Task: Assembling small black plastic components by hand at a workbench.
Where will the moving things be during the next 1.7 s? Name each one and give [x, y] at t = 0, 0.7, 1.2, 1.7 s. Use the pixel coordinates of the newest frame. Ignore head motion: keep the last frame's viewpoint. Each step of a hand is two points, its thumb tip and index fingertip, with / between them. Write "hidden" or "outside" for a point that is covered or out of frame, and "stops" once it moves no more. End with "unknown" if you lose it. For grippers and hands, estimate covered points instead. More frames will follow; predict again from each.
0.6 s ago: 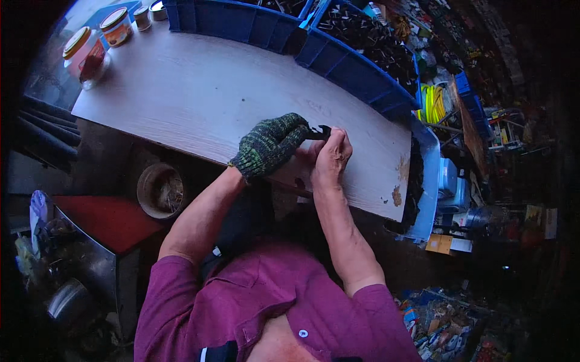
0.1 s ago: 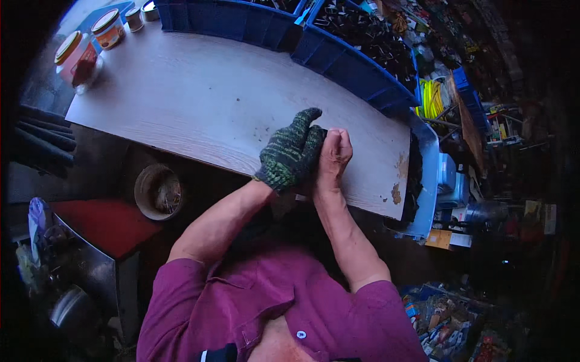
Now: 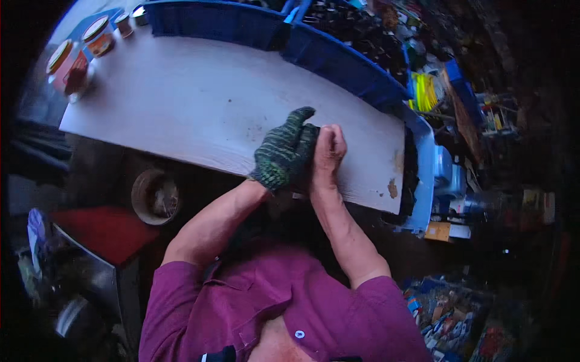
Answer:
left hand: [305, 130]/[306, 112] [311, 139]/[311, 121] [305, 136]/[306, 119] [294, 131]/[295, 117]
right hand: [324, 125]/[319, 133] [444, 154]/[433, 156] [386, 161]/[379, 164] [378, 162]/[374, 164]

